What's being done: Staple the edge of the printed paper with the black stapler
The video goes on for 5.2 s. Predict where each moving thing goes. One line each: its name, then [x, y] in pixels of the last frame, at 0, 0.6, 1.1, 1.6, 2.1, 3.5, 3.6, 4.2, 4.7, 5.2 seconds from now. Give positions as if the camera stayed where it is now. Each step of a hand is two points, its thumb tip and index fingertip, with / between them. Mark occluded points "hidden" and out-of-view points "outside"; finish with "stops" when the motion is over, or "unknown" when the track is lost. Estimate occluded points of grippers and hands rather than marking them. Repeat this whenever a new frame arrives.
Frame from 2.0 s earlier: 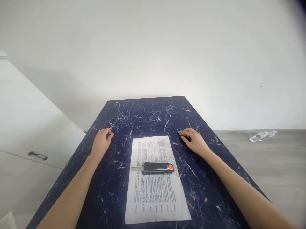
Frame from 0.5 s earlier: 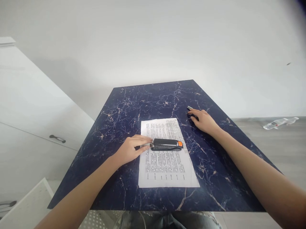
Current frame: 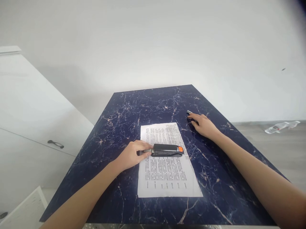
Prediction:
black stapler with orange button: [167, 150] [167, 150] [167, 150] [167, 150] [167, 150] [167, 150] [166, 149] [166, 151] [196, 129] [194, 129]
printed paper sheets: [166, 158] [166, 158] [166, 158] [166, 158] [166, 158] [166, 158] [166, 158] [166, 158] [166, 158] [162, 153]
left hand: [150, 153]/[155, 149] [150, 154]/[155, 149] [150, 155]/[156, 150] [146, 148]/[150, 145] [147, 148]/[150, 140] [142, 151]/[147, 149] [145, 150]/[150, 148] [146, 140]/[145, 137] [143, 142]/[147, 140] [148, 148]/[150, 146]
right hand: [192, 121]/[187, 118] [192, 121]/[187, 118] [192, 121]/[187, 118] [192, 121]/[187, 118] [192, 122]/[186, 118] [178, 145]/[172, 136] [170, 159]/[165, 147] [166, 154]/[160, 146] [193, 131]/[190, 128] [188, 132]/[194, 131]

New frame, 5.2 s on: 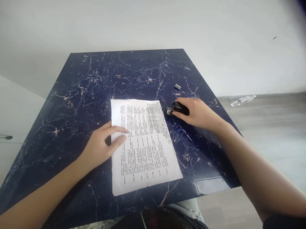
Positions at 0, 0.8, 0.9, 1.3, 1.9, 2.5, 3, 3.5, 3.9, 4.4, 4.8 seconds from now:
black stapler with orange button: [181, 109] [177, 119] [179, 122] [176, 121] [175, 122] [173, 123] [177, 119] [181, 107] [132, 141] [170, 131] [188, 134]
printed paper sheets: [142, 144] [133, 134] [134, 134] [134, 133] [134, 132] [135, 132] [137, 134] [141, 139] [139, 141] [173, 134] [187, 132]
left hand: [125, 137]/[127, 133] [121, 135]/[121, 126] [122, 136]/[122, 126] [122, 136]/[122, 127] [122, 136]/[122, 127] [123, 137]/[123, 128] [123, 135]/[126, 126] [125, 137]/[126, 127] [103, 122]/[107, 118] [108, 123]/[110, 120] [96, 115]/[98, 112]
right hand: [174, 112]/[180, 112] [169, 123]/[171, 121] [167, 128]/[168, 124] [169, 113]/[169, 123] [167, 114]/[167, 125] [165, 116]/[169, 128] [174, 106]/[180, 120] [175, 112]/[181, 110] [131, 144]/[130, 141] [167, 138]/[160, 125] [186, 95]/[182, 93]

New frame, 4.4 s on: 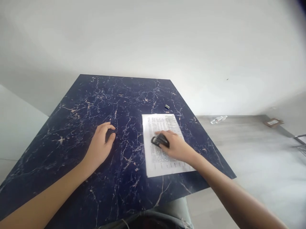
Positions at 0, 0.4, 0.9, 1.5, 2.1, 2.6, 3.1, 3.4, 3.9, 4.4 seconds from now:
black stapler with orange button: [163, 141] [177, 143] [177, 143] [154, 139] [74, 155] [84, 154] [138, 144] [138, 144] [139, 142] [139, 141]
printed paper sheets: [165, 144] [176, 141] [176, 141] [153, 138] [81, 154] [89, 152] [140, 142] stops
small strip of staples: [167, 107] [167, 107] [166, 109] hidden hidden [83, 109] stops
left hand: [115, 133]/[115, 130] [106, 125]/[107, 123] [107, 126]/[108, 126] [69, 114]/[69, 112] [17, 126]/[13, 125] [19, 126]/[16, 124] [72, 118]/[76, 117] [119, 141]/[126, 130] [118, 145]/[125, 133] [120, 151]/[126, 129]
right hand: [161, 146]/[155, 135] [174, 114]/[171, 112] [167, 114]/[163, 111] [135, 113]/[136, 104] [65, 119]/[75, 107] [76, 143]/[73, 133] [129, 132]/[121, 125] [133, 140]/[130, 134] [143, 150]/[137, 140] [150, 143]/[143, 141]

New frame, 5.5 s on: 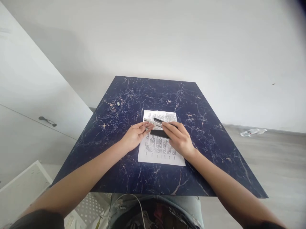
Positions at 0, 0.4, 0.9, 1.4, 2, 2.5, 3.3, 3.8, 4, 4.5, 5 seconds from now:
black stapler with orange button: [162, 128] [159, 136] [160, 137] [160, 137] [160, 137] [160, 137] [167, 132] [167, 133] [167, 133] [167, 133] [168, 140]
small strip of staples: [148, 128] [142, 120] [158, 136] [183, 113] [190, 109] [190, 106] stops
left hand: [146, 126]/[149, 122] [141, 123]/[143, 119] [157, 139]/[160, 138] [138, 120]/[139, 119] [120, 111]/[117, 103] [122, 111]/[124, 109] [151, 128]/[154, 127] [154, 130]/[156, 129] [154, 131]/[157, 129] [154, 131]/[158, 127] [156, 143]/[161, 135]
right hand: [170, 132]/[160, 126] [160, 141]/[162, 139] [160, 145]/[157, 139] [184, 118]/[182, 111] [191, 112]/[188, 112] [188, 114]/[188, 110] [168, 134]/[167, 131] [169, 135]/[168, 132] [169, 135]/[168, 133] [169, 135]/[168, 132] [169, 143]/[168, 139]

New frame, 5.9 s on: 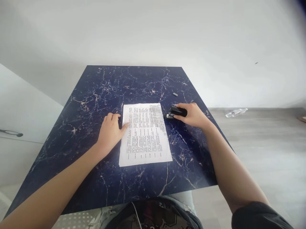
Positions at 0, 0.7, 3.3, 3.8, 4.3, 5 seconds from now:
black stapler with orange button: [178, 113] [173, 121] [169, 124] [169, 124] [166, 124] [174, 120]
printed paper sheets: [144, 133] [138, 125] hidden hidden hidden [140, 131]
left hand: [127, 123]/[122, 118] [119, 117]/[118, 113] unknown
right hand: [175, 115]/[177, 113] [165, 121]/[170, 122] [159, 118]/[163, 124] [158, 119]/[162, 124] [155, 120]/[160, 125] [170, 112]/[178, 119]

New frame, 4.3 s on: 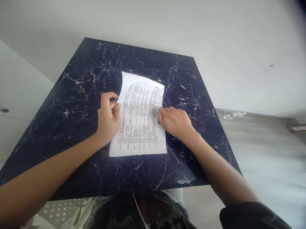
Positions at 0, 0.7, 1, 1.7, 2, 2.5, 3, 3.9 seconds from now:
black stapler with orange button: [168, 118] [177, 115] [177, 114] [138, 121] [167, 123] [176, 126] [154, 124] [99, 124]
printed paper sheets: hidden [141, 123] [142, 124] [143, 125] [168, 124] [173, 123] [151, 122] [96, 126]
right hand: [160, 113]/[164, 119] [177, 106]/[184, 115] [172, 117]/[177, 114] [138, 125]/[138, 120] [164, 123]/[163, 117] [173, 95]/[177, 87] [137, 93]/[143, 82] [78, 112]/[68, 105]

